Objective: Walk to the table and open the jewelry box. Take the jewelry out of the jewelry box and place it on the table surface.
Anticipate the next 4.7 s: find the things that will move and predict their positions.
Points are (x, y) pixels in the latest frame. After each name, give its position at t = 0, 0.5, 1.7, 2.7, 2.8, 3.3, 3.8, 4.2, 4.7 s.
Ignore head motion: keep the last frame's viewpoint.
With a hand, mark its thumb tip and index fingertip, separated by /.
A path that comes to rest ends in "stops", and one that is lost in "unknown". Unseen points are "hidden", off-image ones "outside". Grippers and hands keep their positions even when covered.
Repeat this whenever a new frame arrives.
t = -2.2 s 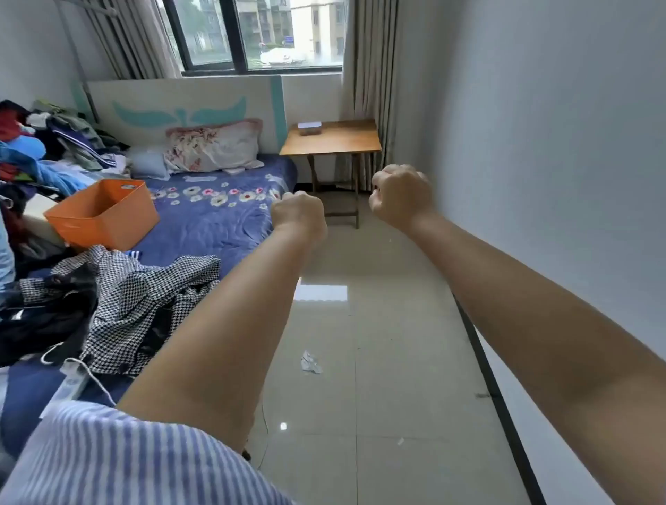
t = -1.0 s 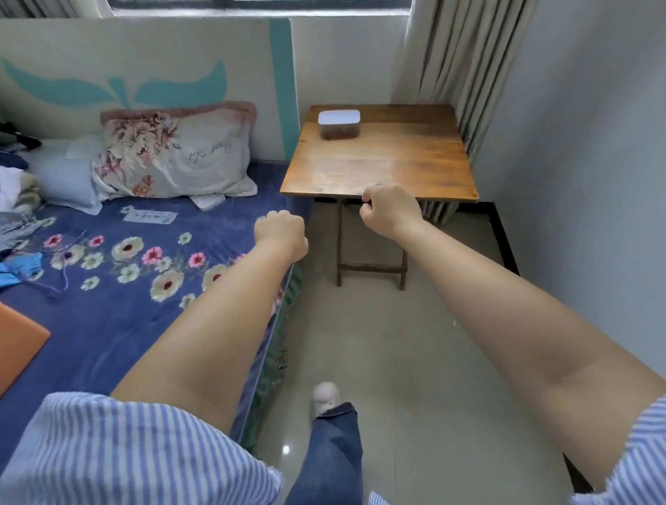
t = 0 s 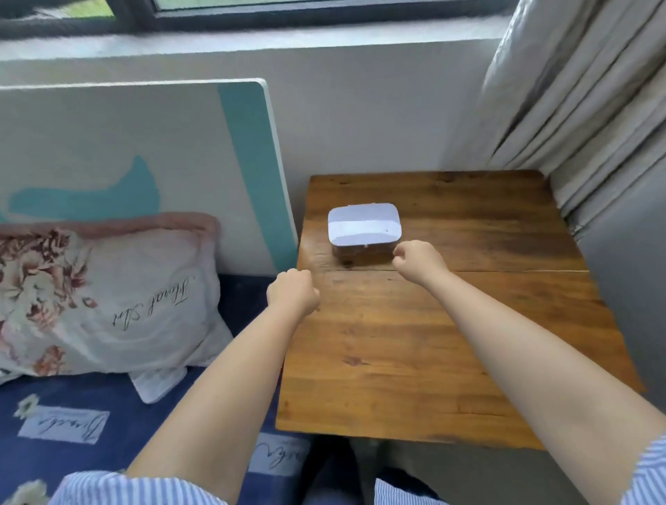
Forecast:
clear jewelry box with white lid: (364, 231) (361, 224) (363, 394) (362, 363) stops
gold bangle: hidden hidden hidden (361, 377) (362, 380) (386, 381) (386, 383) (398, 383) (543, 325)
left hand: (305, 285)/(301, 286) (339, 234)/(336, 227) (311, 388)/(309, 397) (323, 408)/(331, 408) (322, 408)/(330, 410) (326, 399)/(335, 401) (328, 400)/(333, 403) (323, 380)/(335, 382) (460, 274)/(467, 276)
right hand: (402, 258)/(399, 260) (379, 236)/(385, 235) (416, 391)/(409, 379) (371, 383)/(371, 383) (371, 383)/(374, 386) (395, 381)/(394, 386) (395, 383)/(393, 383) (408, 393)/(407, 402) (555, 339)/(545, 347)

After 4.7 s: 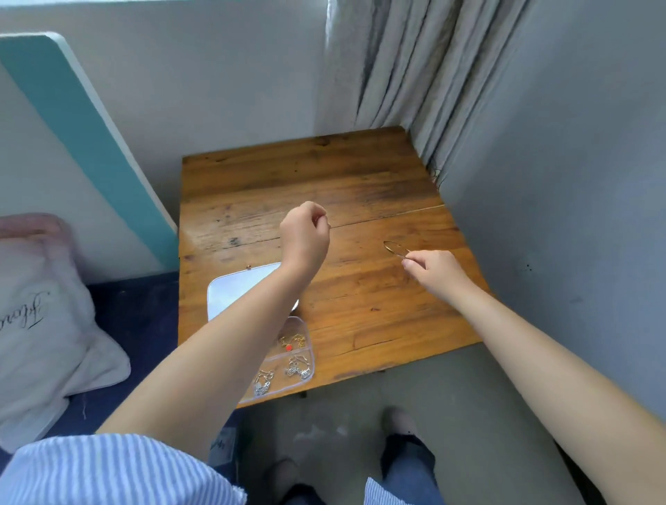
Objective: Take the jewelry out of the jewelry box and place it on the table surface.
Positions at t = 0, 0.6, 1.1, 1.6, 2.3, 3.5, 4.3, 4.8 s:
gold bangle: (398, 250) (445, 302) (448, 312) stops
thin silver necklace with crown pendant: (312, 266) (383, 282) (387, 289) stops
thick silver necklace with pale pendant: (263, 382) (263, 382) (263, 382) (263, 382) hidden (390, 164) (395, 246) (397, 251)
silver necklace with round pale pendant: (299, 367) (299, 367) (299, 367) (299, 367) hidden (421, 154) (425, 242) (428, 249)
left hand: (314, 217)/(323, 218) (402, 321)/(401, 320) (414, 344)/(412, 338) (300, 388)/(300, 379) (248, 386)/(258, 383) (382, 151)/(388, 153) (407, 295)/(406, 287) (396, 320)/(397, 302)
right hand: (405, 259)/(402, 269) (450, 312)/(451, 312) (459, 330)/(450, 318) (362, 345)/(356, 342) (302, 365)/(296, 367) (425, 140)/(417, 144) (455, 295)/(449, 286) (457, 298)/(448, 290)

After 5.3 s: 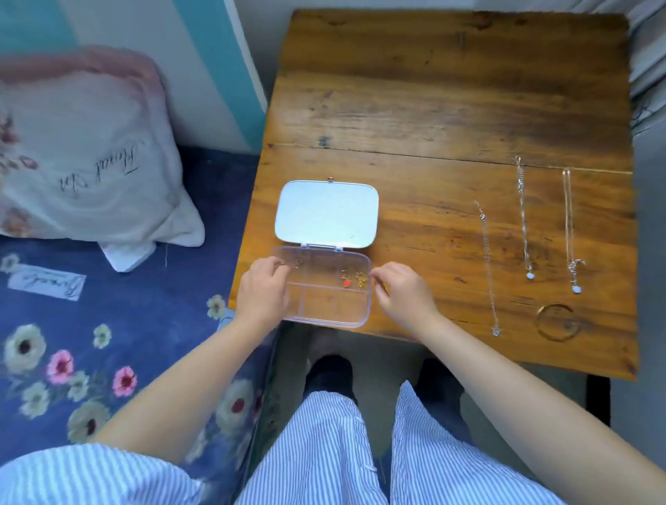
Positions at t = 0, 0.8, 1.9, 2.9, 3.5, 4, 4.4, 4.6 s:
fine necklace with star pendant: hidden hidden hidden (584, 15) (509, 111) (502, 125) stops
gold necklace with red pendant: (352, 280) hidden hidden (664, 9) (592, 116) (588, 129) stops
left hand: (275, 296)/(281, 279) (276, 266)/(287, 258) (266, 262)/(279, 261) outside (493, 172)/(498, 163) (488, 225)/(481, 199) (470, 242)/(455, 214) (471, 240)/(454, 214)
right hand: (379, 281)/(372, 275) (350, 274)/(344, 275) (345, 282)/(336, 286) outside (594, 192)/(586, 185) (581, 231)/(590, 206) (583, 246)/(588, 221) (585, 242)/(591, 219)

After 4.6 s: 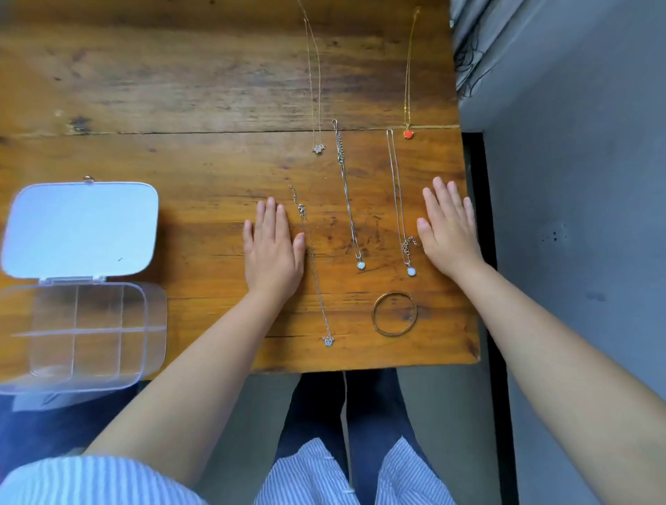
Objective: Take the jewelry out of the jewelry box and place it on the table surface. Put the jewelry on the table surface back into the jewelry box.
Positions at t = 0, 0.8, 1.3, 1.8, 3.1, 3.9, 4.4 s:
gold bangle: (394, 313) (387, 303) (281, 277) (87, 344) (69, 316) (83, 313) hidden
thin silver necklace with crown pendant: (313, 269) (311, 257) (68, 304) outside hidden (50, 314) hidden
left hand: (295, 232)/(272, 201) (323, 339)/(313, 334) (70, 274)/(49, 305) outside (40, 309)/(60, 304) (14, 312)/(17, 316) (163, 227)/(162, 231)
right hand: (420, 214)/(426, 185) (400, 337)/(393, 331) (290, 293)/(283, 291) (97, 346)/(75, 359) (111, 377)/(72, 368) (109, 334)/(91, 326) (327, 240)/(321, 233)

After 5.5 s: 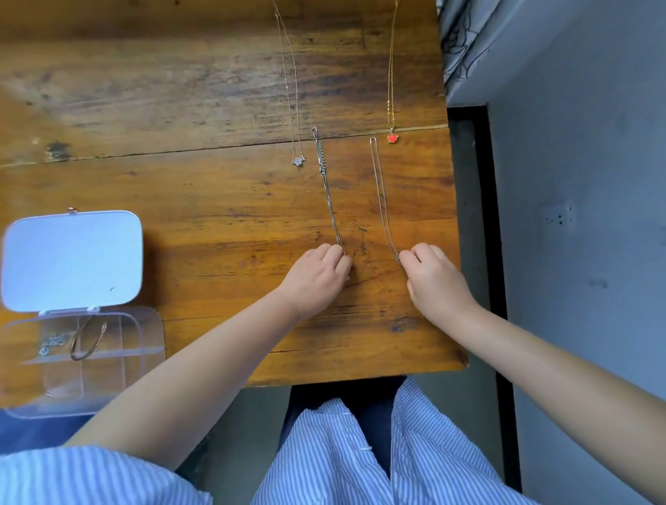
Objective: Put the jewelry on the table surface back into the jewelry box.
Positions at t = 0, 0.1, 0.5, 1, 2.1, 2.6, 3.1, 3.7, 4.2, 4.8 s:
thick silver necklace with pale pendant: (328, 193) (327, 192) (290, 223) outside outside outside outside (50, 385) stops
silver necklace with round pale pendant: (383, 203) (384, 204) (375, 201) (174, 308) outside (88, 379) (101, 381) stops
left hand: (332, 289)/(331, 277) (328, 285)/(324, 276) (237, 248)/(252, 271) outside outside outside (32, 385)/(44, 380) (185, 318)/(186, 297) (293, 227)/(268, 196) (291, 227)/(267, 197)
right hand: (423, 269)/(407, 268) (424, 262)/(407, 262) (372, 250)/(360, 257) (184, 317)/(147, 336) outside (65, 389)/(64, 395) (128, 405)/(118, 404) (293, 325)/(283, 314) (383, 143)/(398, 123) (389, 149)/(398, 125)

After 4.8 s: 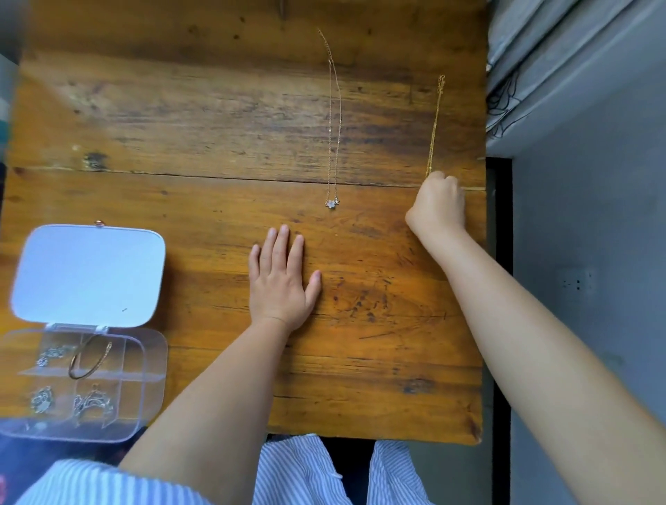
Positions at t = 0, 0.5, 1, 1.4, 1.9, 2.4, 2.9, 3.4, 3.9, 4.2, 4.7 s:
gold necklace with red pendant: (434, 130) (450, 211) (416, 332) (153, 436) (27, 458) (106, 420) (103, 397) (100, 399) (102, 395) (120, 413) (123, 413)
left hand: (314, 269)/(293, 234) (315, 266)/(294, 230) (279, 321)/(269, 293) (34, 410)/(40, 373) outside/(16, 371) (8, 390)/(16, 352) (5, 392)/(12, 352) (7, 389)/(15, 352) (9, 390)/(17, 352) (9, 391)/(16, 352) (5, 386)/(18, 352)
right hand: (423, 205)/(435, 182) (464, 271)/(464, 272) (406, 355)/(399, 389) (173, 435)/(122, 495) (37, 423)/outside (97, 408)/(104, 418) (101, 417)/(97, 398) (92, 415)/(101, 398) (96, 401)/(92, 416) (100, 429)/(117, 403) (167, 280)/(182, 258)

